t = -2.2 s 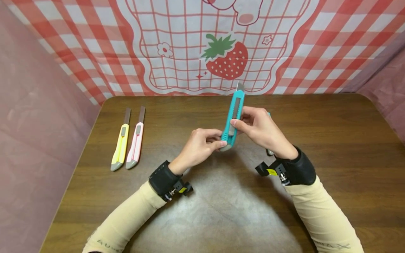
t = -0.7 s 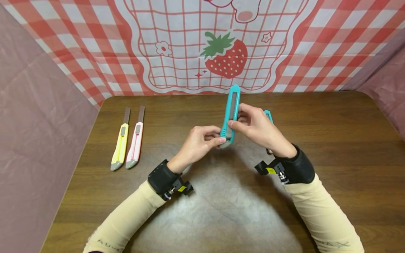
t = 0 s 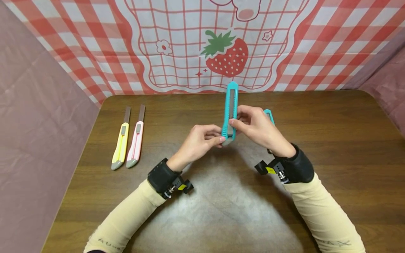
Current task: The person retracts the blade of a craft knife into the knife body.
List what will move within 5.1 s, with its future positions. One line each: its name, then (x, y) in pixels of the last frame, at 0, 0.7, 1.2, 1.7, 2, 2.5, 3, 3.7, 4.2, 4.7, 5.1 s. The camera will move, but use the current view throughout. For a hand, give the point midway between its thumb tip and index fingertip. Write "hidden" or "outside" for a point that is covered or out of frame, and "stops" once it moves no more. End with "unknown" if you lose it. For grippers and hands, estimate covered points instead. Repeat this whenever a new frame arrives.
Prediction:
teal craft knife: (230, 114) (231, 116) (230, 115) (232, 117) (234, 118) (251, 126) (254, 128) stops
left hand: (229, 137) (229, 138) (229, 137) (231, 139) (230, 140) (229, 140) (229, 141) (230, 142) (216, 133) (146, 120) (143, 125)
right hand: (233, 121) (233, 123) (232, 123) (234, 119) (237, 119) (254, 126) (258, 127) (261, 128) (260, 125) (258, 122) (257, 121)

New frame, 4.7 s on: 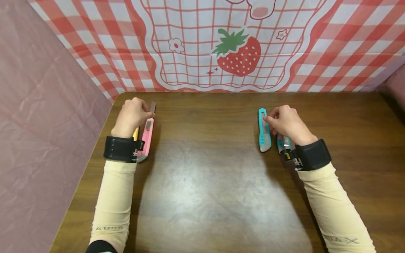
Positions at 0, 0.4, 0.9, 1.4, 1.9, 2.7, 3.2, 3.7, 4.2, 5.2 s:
pink craft knife: (147, 137) (147, 138) (152, 136) (177, 120) (219, 133) (237, 127) (244, 123) (244, 126) stops
left hand: (156, 117) (153, 122) (159, 127) (184, 111) (228, 125) (236, 137) (239, 144) (240, 147) stops
right hand: (269, 122) (268, 121) (268, 122) (263, 120) (237, 128) (246, 116) (255, 107) (252, 111) stops

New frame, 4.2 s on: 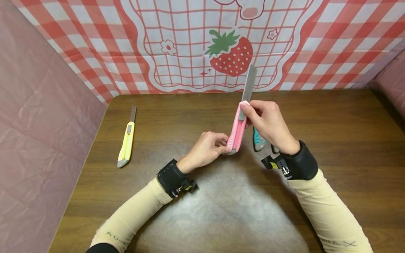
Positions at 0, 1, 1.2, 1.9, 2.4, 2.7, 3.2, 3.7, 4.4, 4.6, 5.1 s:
right hand: (245, 111) (243, 113) (243, 113) (240, 113) (240, 111) (239, 114) (238, 116) (237, 117) (237, 118) (236, 119) (235, 121)

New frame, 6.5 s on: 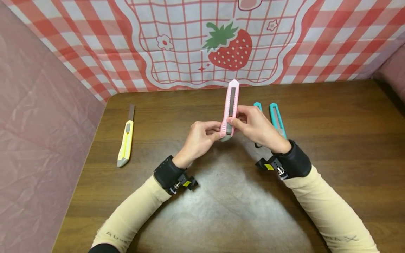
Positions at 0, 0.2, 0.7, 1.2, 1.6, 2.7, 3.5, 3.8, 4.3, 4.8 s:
pink craft knife: (230, 110) (229, 111) (230, 111) (232, 112) (239, 120) (240, 128) (239, 128) (239, 128) (239, 128) (243, 134)
left hand: (229, 130) (229, 130) (229, 130) (231, 133) (229, 134) (230, 135) (230, 135) (230, 135) (230, 134) (195, 111)
right hand: (231, 120) (231, 120) (230, 122) (233, 115) (241, 117) (246, 121) (248, 123) (248, 124) (249, 123) (247, 117)

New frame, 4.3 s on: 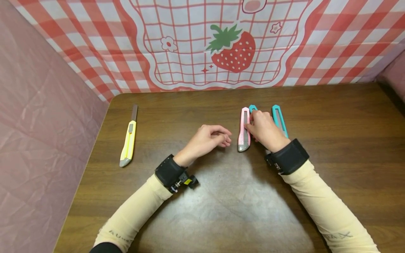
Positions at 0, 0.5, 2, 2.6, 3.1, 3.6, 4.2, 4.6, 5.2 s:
yellow craft knife: (128, 141) (128, 141) (132, 139) (136, 127) (170, 125) (206, 132) (214, 138) (223, 129) (238, 124)
left hand: (232, 135) (198, 112) (139, 129) (143, 111) (182, 107) (217, 120) (226, 126) (227, 133) (233, 146)
right hand: (252, 125) (250, 119) (249, 121) (247, 121) (240, 120) (225, 126) (225, 128) (234, 116) (245, 106)

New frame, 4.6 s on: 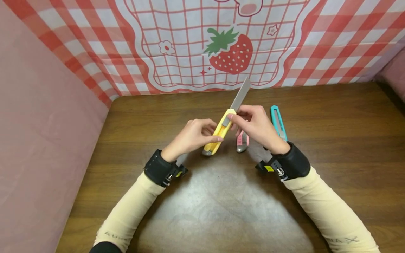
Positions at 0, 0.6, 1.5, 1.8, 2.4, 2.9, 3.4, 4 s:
yellow craft knife: (220, 132) (235, 126) stops
left hand: (225, 135) (232, 148) (235, 150) stops
right hand: (232, 118) (242, 108) (242, 112) stops

